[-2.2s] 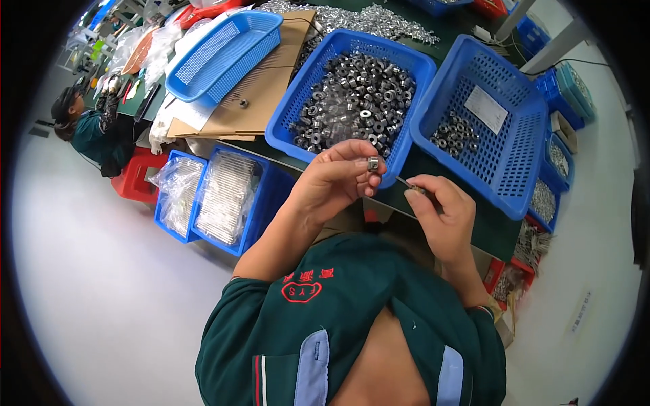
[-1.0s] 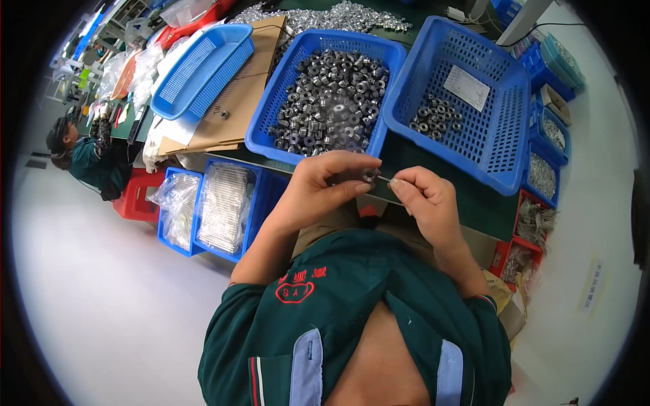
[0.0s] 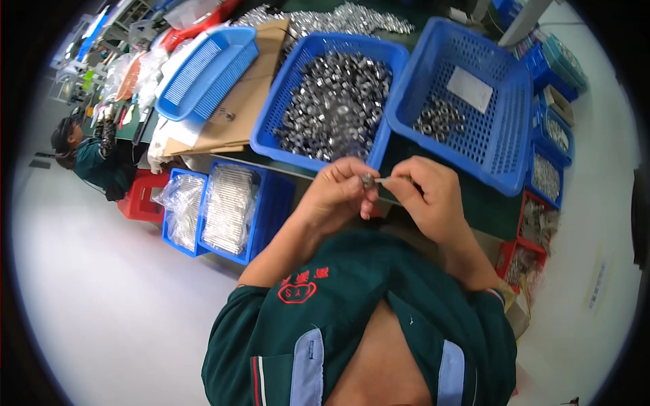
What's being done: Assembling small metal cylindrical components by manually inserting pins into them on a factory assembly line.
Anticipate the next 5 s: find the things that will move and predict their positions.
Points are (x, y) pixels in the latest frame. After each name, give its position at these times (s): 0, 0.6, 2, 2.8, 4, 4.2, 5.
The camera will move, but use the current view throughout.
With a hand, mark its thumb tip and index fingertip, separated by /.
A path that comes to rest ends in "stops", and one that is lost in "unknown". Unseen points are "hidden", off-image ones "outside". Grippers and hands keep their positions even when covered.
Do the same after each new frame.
small hex screwdriver: (396, 180) (406, 199) (409, 237) (399, 239) (337, 233) (341, 235) (352, 230)
small metal collar: (368, 181) (386, 198) (395, 238) (380, 241) (314, 236) (317, 239) (324, 227)
left hand: (354, 181)/(372, 174) (378, 197)/(386, 194) (390, 241)/(397, 234) (373, 240)/(380, 238) (305, 234)/(314, 232) (309, 237)/(320, 236) (325, 234)/(332, 222)
right hand: (390, 181)/(398, 179) (405, 196)/(404, 201) (408, 234)/(410, 237) (393, 241)/(393, 236) (330, 236)/(333, 226) (335, 237)/(338, 232) (349, 235)/(349, 222)

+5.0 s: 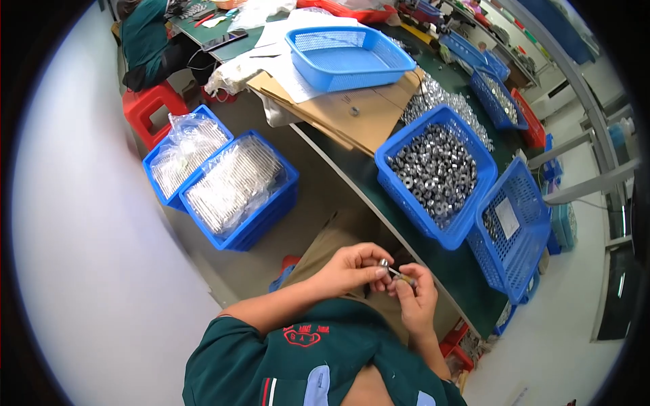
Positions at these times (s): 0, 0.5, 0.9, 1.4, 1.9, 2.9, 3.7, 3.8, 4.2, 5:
small hex screwdriver: (403, 276) (411, 276) (414, 275) (412, 280) (419, 281) (409, 302) (408, 292) (407, 295) (404, 295) (399, 300)
small metal collar: (384, 263) (392, 261) (395, 266) (403, 270) (402, 269) (398, 288) (399, 280) (399, 282) (395, 280) (391, 284)
left hand: (384, 269)/(392, 262) (389, 268)/(394, 259) (397, 274)/(398, 264) (404, 275)/(401, 268) (402, 259)/(400, 271) (397, 296)/(398, 287) (397, 286)/(400, 282) (398, 288)/(399, 284) (395, 284)/(394, 286) (392, 290)/(388, 292)
right hand: (398, 280)/(402, 268) (411, 279)/(413, 272) (417, 272)/(412, 283) (416, 276)/(408, 282) (415, 283)/(423, 278) (417, 288)/(407, 310) (411, 289)/(409, 293) (412, 287)/(404, 299) (410, 284)/(399, 303) (401, 291)/(391, 301)

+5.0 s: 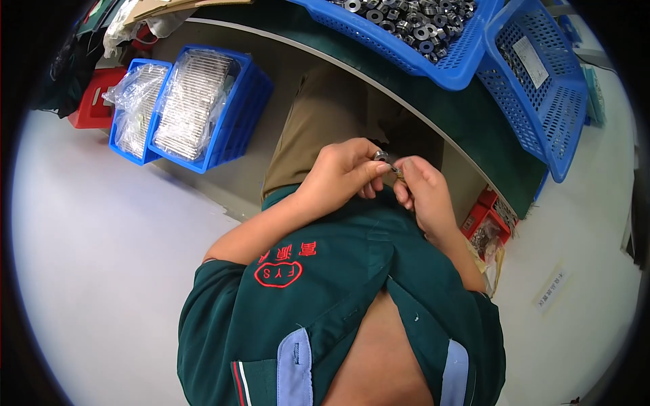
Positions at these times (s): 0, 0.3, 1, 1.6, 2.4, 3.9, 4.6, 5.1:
small hex screwdriver: (400, 177) (399, 175) (400, 170) (398, 169) (406, 165) (397, 173) stops
small metal collar: (382, 157) (380, 158) (379, 157) (376, 160) (362, 145) (370, 167) (373, 165) (371, 171)
left hand: (384, 165)/(381, 168) (383, 166)/(381, 168) (383, 166)/(380, 166) (376, 157)/(381, 156) (357, 149)/(361, 134) (370, 173)/(370, 163) (376, 184)/(382, 158) (378, 185)/(379, 165)
right hand: (400, 164)/(390, 179) (398, 174)/(395, 174) (393, 170)/(389, 168) (395, 168)/(394, 170) (413, 164)/(407, 174) (394, 172)/(404, 174) (401, 155)/(402, 187) (385, 176)/(390, 184)

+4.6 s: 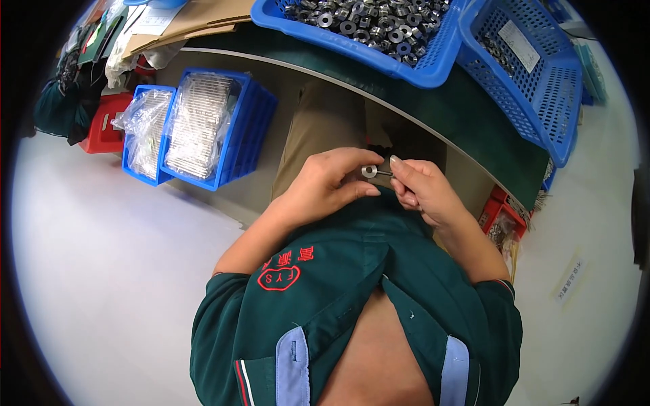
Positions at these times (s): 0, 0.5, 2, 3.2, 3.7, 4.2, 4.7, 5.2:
small hex screwdriver: (393, 176) (393, 178) (387, 183) (387, 179) (408, 175) (410, 195) (428, 167) (421, 142)
small metal collar: (369, 171) (366, 177) (364, 180) (370, 179) (386, 168) (390, 198) (374, 162) (361, 118)
left hand: (373, 189)/(376, 163) (375, 190)/(374, 170) (379, 191)/(370, 181) (385, 199)/(378, 179) (383, 196)/(386, 158) (393, 204)/(395, 181) (385, 179)/(380, 151) (371, 126)/(380, 107)
right hand: (395, 158)/(400, 189) (381, 180)/(388, 188) (385, 187)/(392, 178) (384, 179)/(390, 179) (400, 179)/(403, 172) (404, 200)/(408, 193) (430, 170)/(425, 170) (422, 146)/(424, 143)

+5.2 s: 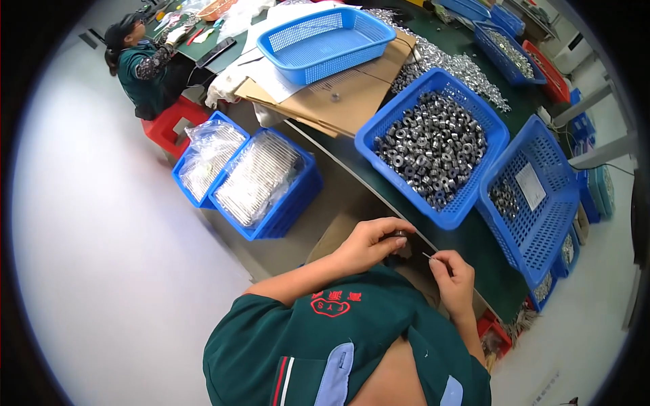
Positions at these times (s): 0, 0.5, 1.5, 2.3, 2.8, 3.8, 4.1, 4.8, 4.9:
small hex screwdriver: (433, 259) (435, 251) (472, 264) (472, 265) (466, 266) (455, 263) (450, 263) stops
small metal collar: (399, 234) (387, 214) (471, 240) stops
small metal collar: (335, 96) (335, 96) (335, 96) (366, 112) (448, 239) (446, 250) (443, 251) (443, 254) (440, 245)
left hand: (403, 241)/(413, 229) (388, 221)/(395, 210) (431, 248)/(445, 240) (364, 120)/(369, 107) (438, 243)/(452, 232) (438, 257)/(452, 247) (434, 252)/(445, 242) (433, 253)/(447, 229) (430, 246)/(442, 223)
right hand: (433, 262)/(435, 260) (436, 255)/(438, 253) (474, 267)/(475, 267) (471, 264)/(471, 265) (461, 268)/(470, 263) (455, 265)/(458, 266) (453, 264)/(449, 267) (449, 265)/(445, 270) (451, 268)/(445, 272)

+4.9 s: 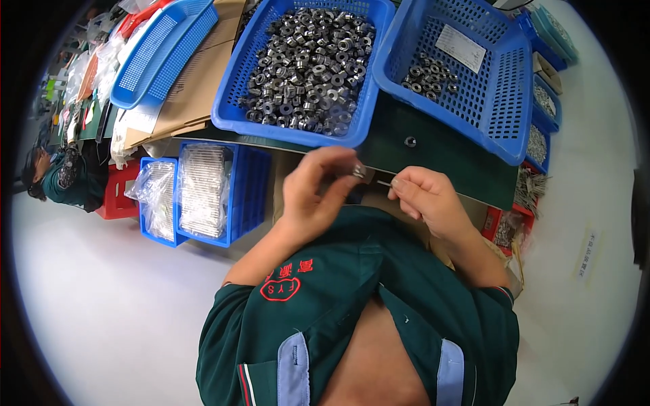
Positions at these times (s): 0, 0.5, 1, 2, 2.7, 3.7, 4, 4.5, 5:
small hex screwdriver: (393, 186) (392, 183) (386, 190) (389, 193) (405, 194) (434, 171) (433, 166) (436, 167) (428, 169)
small metal collar: (360, 172) (373, 183) (374, 189) (379, 191) (385, 186) (401, 142) (407, 142) (419, 142) (419, 142)
left hand: (353, 177)/(348, 147) (363, 188)/(371, 156) (364, 192)/(381, 170) (367, 192)/(388, 170) (380, 198)/(390, 174) (399, 151)/(401, 135) (405, 145)/(409, 132) (405, 188)/(418, 168) (319, 79)/(323, 70)
right hand: (393, 188)/(392, 194) (398, 187)/(400, 178) (388, 193)/(400, 190) (391, 193)/(395, 193) (397, 170)/(403, 196) (433, 173)/(434, 176) (434, 169)/(435, 172) (440, 169)/(438, 173) (430, 171)/(432, 172)

